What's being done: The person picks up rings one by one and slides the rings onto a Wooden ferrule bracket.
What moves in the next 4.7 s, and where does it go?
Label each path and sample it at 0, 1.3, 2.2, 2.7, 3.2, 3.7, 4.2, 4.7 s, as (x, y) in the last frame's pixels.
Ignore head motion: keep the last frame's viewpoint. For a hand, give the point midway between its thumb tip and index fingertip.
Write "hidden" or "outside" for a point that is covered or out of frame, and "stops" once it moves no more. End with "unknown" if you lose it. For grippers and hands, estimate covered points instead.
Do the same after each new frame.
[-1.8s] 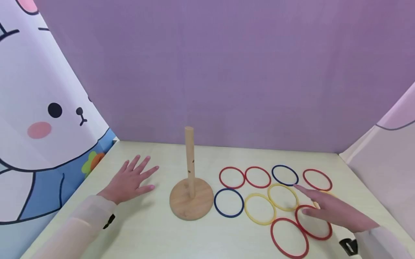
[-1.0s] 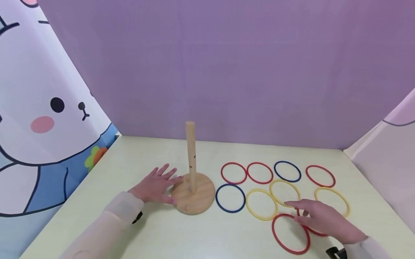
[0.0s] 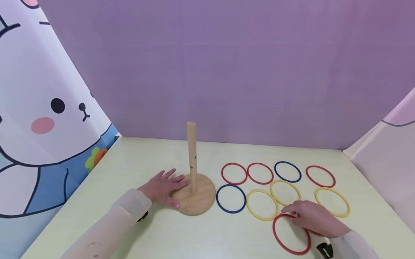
red plastic ring: (291, 234) (279, 236) (266, 204) (256, 172) (240, 150) (226, 135) (203, 127) (192, 133)
right hand: (285, 219) (283, 225) (274, 195) (266, 165) (251, 147) (238, 133) (216, 126) (206, 130)

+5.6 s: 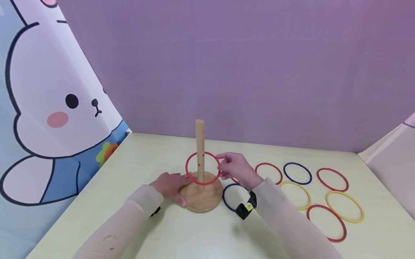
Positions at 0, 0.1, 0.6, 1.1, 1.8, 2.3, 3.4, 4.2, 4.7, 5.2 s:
red plastic ring: (203, 168) (203, 170) (203, 179) (203, 188) (205, 193) stops
right hand: (215, 163) (215, 165) (215, 174) (214, 183) (214, 187) (213, 186) (228, 184) (243, 193) (244, 194) (241, 195)

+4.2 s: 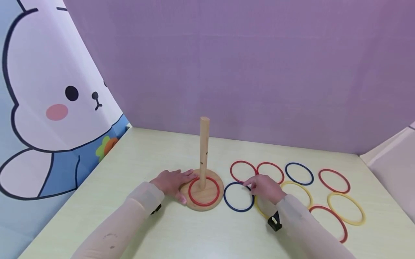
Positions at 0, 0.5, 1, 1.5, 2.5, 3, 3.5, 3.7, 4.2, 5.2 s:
blue plastic ring: (239, 196) (238, 198) (238, 202) (239, 203) (241, 183) (242, 169) (241, 149) (240, 141) (234, 126) (212, 116)
right hand: (245, 191) (245, 192) (242, 193) (241, 193) (247, 172) (251, 159) (252, 141) (252, 134) (249, 124) (228, 118)

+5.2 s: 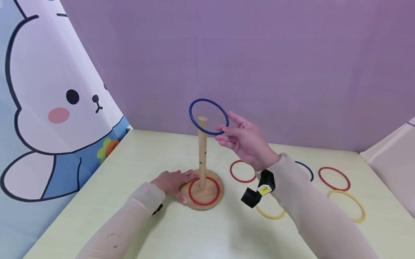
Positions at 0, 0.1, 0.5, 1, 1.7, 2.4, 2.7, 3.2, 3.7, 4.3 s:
blue plastic ring: (209, 117) (206, 119) (203, 131) (205, 147) (206, 174) (203, 191) (204, 190) (204, 191) (203, 191) (202, 196)
right hand: (225, 118) (222, 120) (218, 130) (218, 146) (217, 170) (211, 184) (213, 185) (213, 187) (211, 187) (210, 190)

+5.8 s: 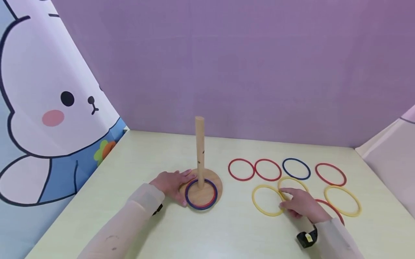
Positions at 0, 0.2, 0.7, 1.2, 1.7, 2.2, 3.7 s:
yellow plastic ring: (268, 200) (268, 200) (267, 200) (267, 200) (265, 202) (261, 185) (238, 115)
right hand: (279, 199) (279, 199) (277, 199) (277, 198) (273, 198) (270, 179) (250, 115)

